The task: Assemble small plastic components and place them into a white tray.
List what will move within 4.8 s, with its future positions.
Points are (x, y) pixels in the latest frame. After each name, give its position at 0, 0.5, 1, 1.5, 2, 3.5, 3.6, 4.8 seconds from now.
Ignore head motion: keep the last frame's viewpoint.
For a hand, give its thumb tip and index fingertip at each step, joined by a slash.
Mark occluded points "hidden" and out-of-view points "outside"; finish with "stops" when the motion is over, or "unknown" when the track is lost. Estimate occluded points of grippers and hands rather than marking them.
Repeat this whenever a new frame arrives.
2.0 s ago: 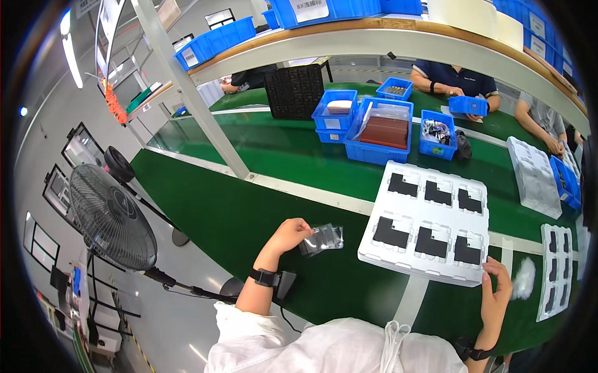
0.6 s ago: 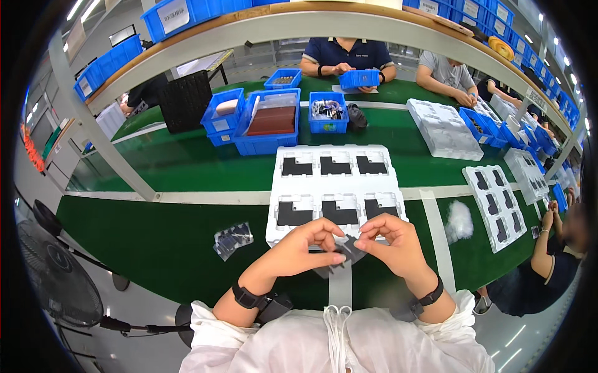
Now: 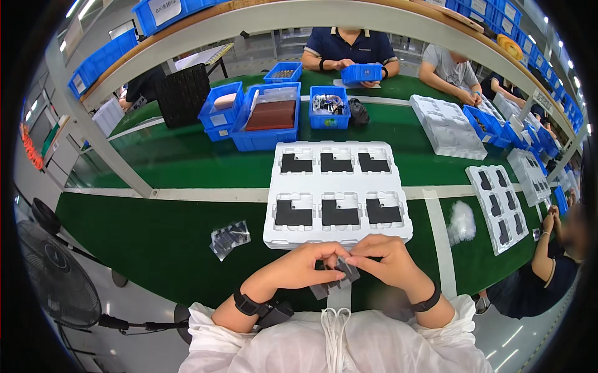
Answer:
black L-shaped flat component: (292, 214) (292, 214) (292, 214) (292, 214) (292, 214) (356, 269) (355, 270) (356, 276)
clear sheet with black stickers: (335, 276) (341, 280) (334, 297) (333, 284) (335, 277) (324, 283) stops
left hand: (341, 275)/(348, 259) (345, 283)/(351, 270) (342, 300)/(354, 288) (333, 287)/(338, 277) (323, 281)/(333, 264) (331, 257)/(351, 245) (326, 253)/(350, 246) (335, 266)/(350, 249)
right hand: (352, 262)/(352, 258) (373, 266)/(381, 268) (358, 294)/(365, 291) (467, 229)/(465, 229) (459, 231)/(468, 229) (373, 262)/(365, 258) (372, 263)/(364, 260) (373, 268)/(367, 269)

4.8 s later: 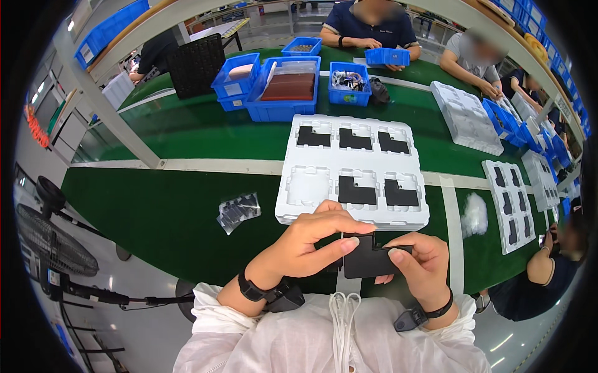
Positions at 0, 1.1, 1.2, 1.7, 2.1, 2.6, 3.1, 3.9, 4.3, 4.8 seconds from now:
black L-shaped flat component: (370, 259) (365, 270) (368, 281) (379, 293) (383, 305) (390, 278) (380, 276) (374, 279) stops
clear sheet with black stickers: (334, 265) (334, 265) (334, 265) (334, 265) (334, 265) (345, 258) (339, 263) (338, 276) stops
left hand: (352, 247)/(370, 229) (329, 254)/(352, 250) (329, 269)/(359, 258) (359, 296)/(380, 271) (363, 308)/(381, 287) (332, 273)/(345, 241) (330, 302)/(348, 275) (328, 307)/(341, 270) (327, 308)/(343, 274) unknown
right hand: (391, 252)/(383, 252) (388, 266)/(379, 263) (390, 278)/(382, 275) (398, 291)/(390, 289) (434, 308)/(357, 287) (440, 276)/(370, 259) (374, 295)/(373, 259) (370, 298)/(367, 270) stops

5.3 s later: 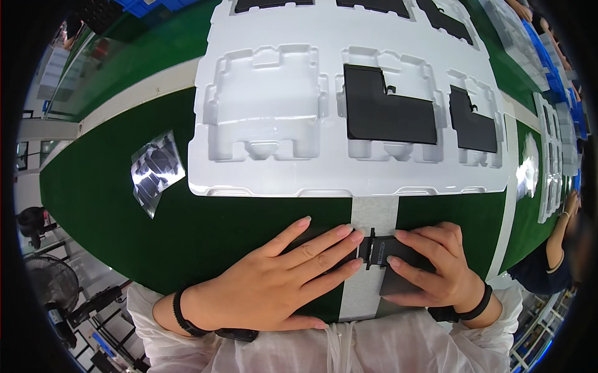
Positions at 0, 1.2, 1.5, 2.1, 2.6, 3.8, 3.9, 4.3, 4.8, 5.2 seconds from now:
clear sheet with black stickers: (343, 247) hidden hidden (343, 247) (353, 248) (325, 283) stops

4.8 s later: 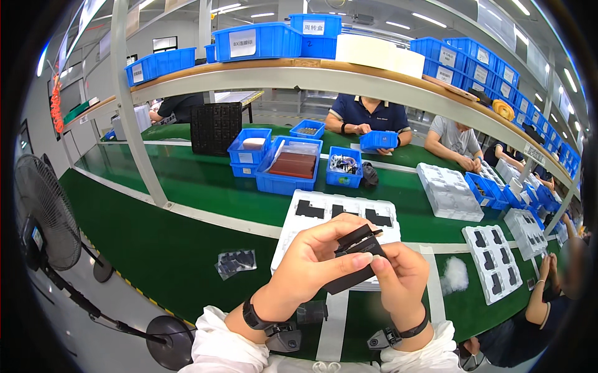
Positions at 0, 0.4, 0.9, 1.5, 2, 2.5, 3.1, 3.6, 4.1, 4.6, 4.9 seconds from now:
black L-shaped flat component: (355, 263) (354, 283) (356, 260) (364, 271) (372, 265) (378, 265) (378, 270) (381, 273) (379, 277) (373, 272) (364, 265)
left hand: (369, 264)/(373, 230) (274, 254)/(386, 237) (355, 267)/(380, 230) (359, 281)/(391, 242) (356, 282)/(392, 232) (367, 283)/(376, 225) (359, 293)/(386, 231) (359, 288)/(388, 231) (360, 294)/(396, 235) (372, 300)/(398, 247) (372, 294)/(380, 222)
right hand: (371, 259)/(368, 255) (376, 268)/(364, 260) (394, 249)/(400, 236) (396, 257)/(400, 257) (397, 257)/(402, 255) (389, 269)/(398, 266) (397, 265)/(400, 263) (396, 273)/(403, 269) (396, 262)/(404, 255) (393, 250)/(414, 209) (384, 254)/(370, 254)

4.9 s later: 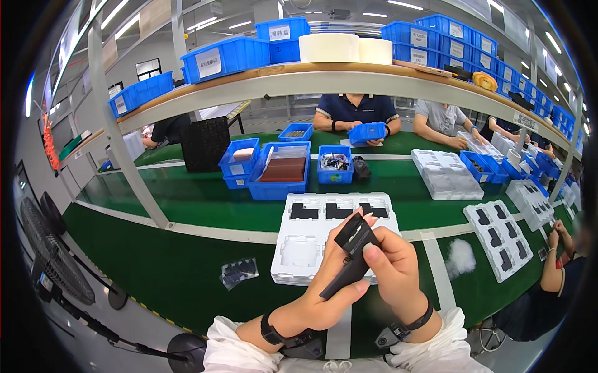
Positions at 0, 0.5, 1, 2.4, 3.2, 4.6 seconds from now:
black L-shaped flat component: (350, 261) (348, 265) (355, 266) (342, 268) (336, 234) (296, 253)
clear sheet with black stickers: (320, 343) (320, 343) (320, 343) (320, 343) (320, 343) (323, 312)
left hand: (362, 290)/(362, 216) (349, 296)/(356, 215) (382, 305)/(351, 224) (328, 269)/(336, 246) (305, 263)/(302, 210) (328, 322)/(331, 295)
right hand: (368, 248)/(356, 250) (365, 250)/(357, 251) (367, 249)/(363, 255) (358, 270)/(365, 262) (359, 231)/(354, 230) (346, 306)/(350, 301)

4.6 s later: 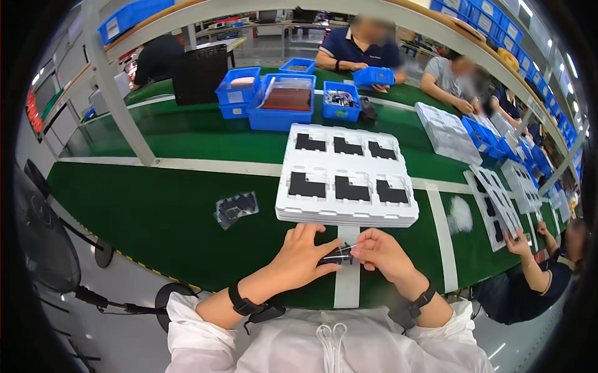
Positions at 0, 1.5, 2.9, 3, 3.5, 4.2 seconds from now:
black L-shaped flat component: (350, 190) (350, 190) (370, 245) (381, 261) (380, 276) (377, 274)
clear sheet with black stickers: (335, 256) (345, 269) (345, 269) (345, 269) hidden hidden
left hand: (335, 267)/(339, 237) (324, 235)/(325, 220) (355, 254)/(346, 212) (374, 268)/(367, 223) (360, 253)/(381, 252) (355, 253)/(377, 254)
right hand: (355, 250)/(357, 245) (452, 218)/(455, 215) (389, 240)/(386, 239) (399, 255)/(392, 253) (401, 268)/(395, 266) (398, 268)/(392, 267)

